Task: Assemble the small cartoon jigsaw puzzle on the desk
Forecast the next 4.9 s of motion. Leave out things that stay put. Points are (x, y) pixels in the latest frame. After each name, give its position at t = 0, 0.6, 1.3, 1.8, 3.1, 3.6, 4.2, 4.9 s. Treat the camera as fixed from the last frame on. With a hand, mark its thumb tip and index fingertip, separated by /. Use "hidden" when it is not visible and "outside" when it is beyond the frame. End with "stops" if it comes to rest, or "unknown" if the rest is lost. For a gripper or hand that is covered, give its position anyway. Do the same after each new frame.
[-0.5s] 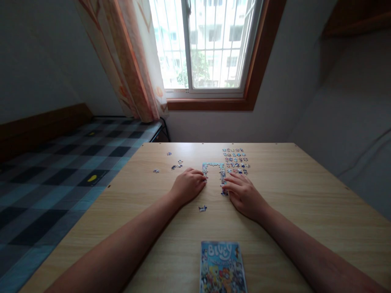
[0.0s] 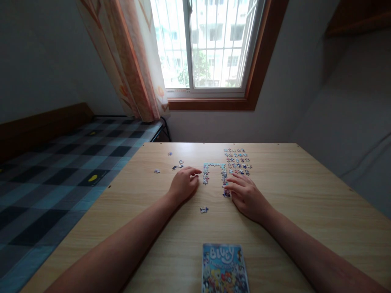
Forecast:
left hand: (195, 177)/(202, 175) (191, 179)/(196, 182) (196, 182)/(201, 187) (193, 180)/(198, 185) (187, 176)/(192, 180) (187, 175)/(192, 179) (189, 176)/(194, 179) (196, 183)/(199, 189)

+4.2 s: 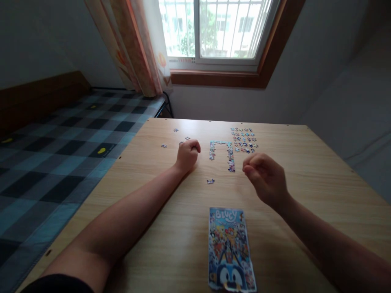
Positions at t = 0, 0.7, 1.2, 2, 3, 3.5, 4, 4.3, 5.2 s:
small blue jigsaw piece: (176, 130) (176, 130) (176, 130) (176, 130) (194, 136) (208, 155) (207, 155) (208, 152) (199, 153)
left hand: (194, 150)/(199, 153) (201, 157)/(204, 162) (143, 127)/(148, 125) (171, 130)/(171, 128) (193, 138)/(194, 135) (206, 157)/(208, 155) (207, 157)/(209, 155) (205, 155)/(206, 153) (181, 145)/(180, 146)
right hand: (247, 170)/(256, 179) (238, 173)/(257, 184) (240, 168)/(251, 181) (238, 164)/(249, 177) (237, 163)/(248, 175) (238, 163)/(248, 176) stops

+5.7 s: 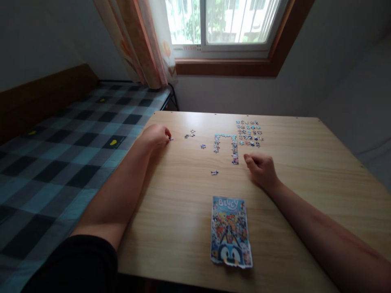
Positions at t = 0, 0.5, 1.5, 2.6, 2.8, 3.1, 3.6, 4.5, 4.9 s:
small multicolored jigsaw piece: (170, 140) (170, 140) (170, 131) (213, 151) stops
left hand: (168, 143)/(170, 138) (170, 143)/(169, 139) (168, 134)/(169, 132) (210, 153)/(214, 153) (210, 153)/(214, 153) (211, 153)/(215, 153) (211, 153)/(215, 154) (195, 133)/(197, 133) (200, 143)/(199, 144)

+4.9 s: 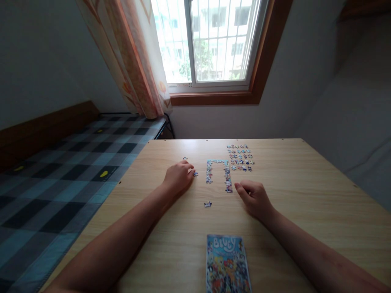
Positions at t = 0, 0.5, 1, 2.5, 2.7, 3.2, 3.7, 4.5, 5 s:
small blue jigsaw piece: (196, 174) (196, 175) (199, 176) (210, 182) stops
left hand: (194, 170)/(194, 171) (197, 176)/(194, 177) (198, 176)/(199, 176) (209, 185)/(212, 183) (207, 185)/(211, 183) (205, 184)/(208, 179) (208, 186)/(209, 185) (209, 185)/(211, 185) (205, 182)/(211, 182)

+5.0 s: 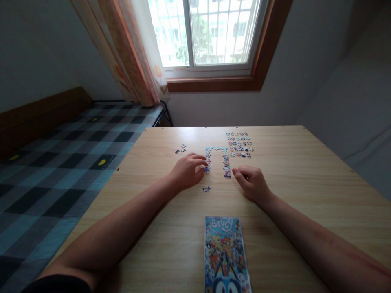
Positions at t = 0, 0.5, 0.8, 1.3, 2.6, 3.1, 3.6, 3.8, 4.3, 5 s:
blue and white jigsaw corner piece: (206, 189) (206, 189) (206, 189) (206, 189) (206, 189) (206, 189) (206, 189) (206, 189) (206, 190) (207, 174)
left hand: (203, 169)/(208, 169) (201, 170)/(209, 172) (205, 170)/(210, 170) (207, 171)/(209, 172) (202, 159)/(193, 165) (197, 156)/(190, 163) (195, 159)/(188, 166) (196, 161)/(188, 168) (198, 166)/(191, 172) (201, 168)/(194, 174)
right hand: (234, 171)/(247, 183) (234, 170)/(247, 183) (234, 170)/(247, 183) (234, 170)/(247, 183) (231, 173)/(238, 183) (224, 178)/(223, 177) (215, 171)/(212, 171) (214, 173)/(211, 174) (208, 191)/(206, 190) (209, 174)/(208, 175)

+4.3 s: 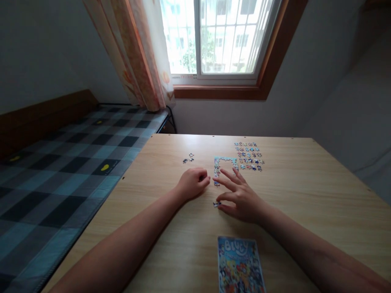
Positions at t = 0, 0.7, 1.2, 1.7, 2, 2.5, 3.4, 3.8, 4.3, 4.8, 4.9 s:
blue and white jigsaw corner piece: (217, 204) (217, 186) stops
small dark jigsaw piece: (185, 161) (185, 161) (185, 161) (185, 161) (185, 161) (185, 161) (184, 160) (183, 160) (190, 162) (199, 174) (199, 174)
left hand: (208, 178)/(202, 183) (211, 179)/(204, 185) (213, 181)/(205, 185) (213, 182)/(205, 185) (214, 183)/(205, 185) (212, 180)/(204, 185) (184, 161)/(184, 160) (183, 162)/(183, 161) (191, 163)/(191, 160) (189, 168)/(198, 166) (193, 170)/(199, 170)
right hand: (220, 205)/(218, 204) (220, 187)/(218, 187) (220, 187)/(218, 186) (219, 188)/(219, 189) (224, 182)/(221, 181) (241, 172)/(235, 169) (242, 168)/(236, 166) (242, 168)/(236, 168) (242, 168)/(236, 169) stops

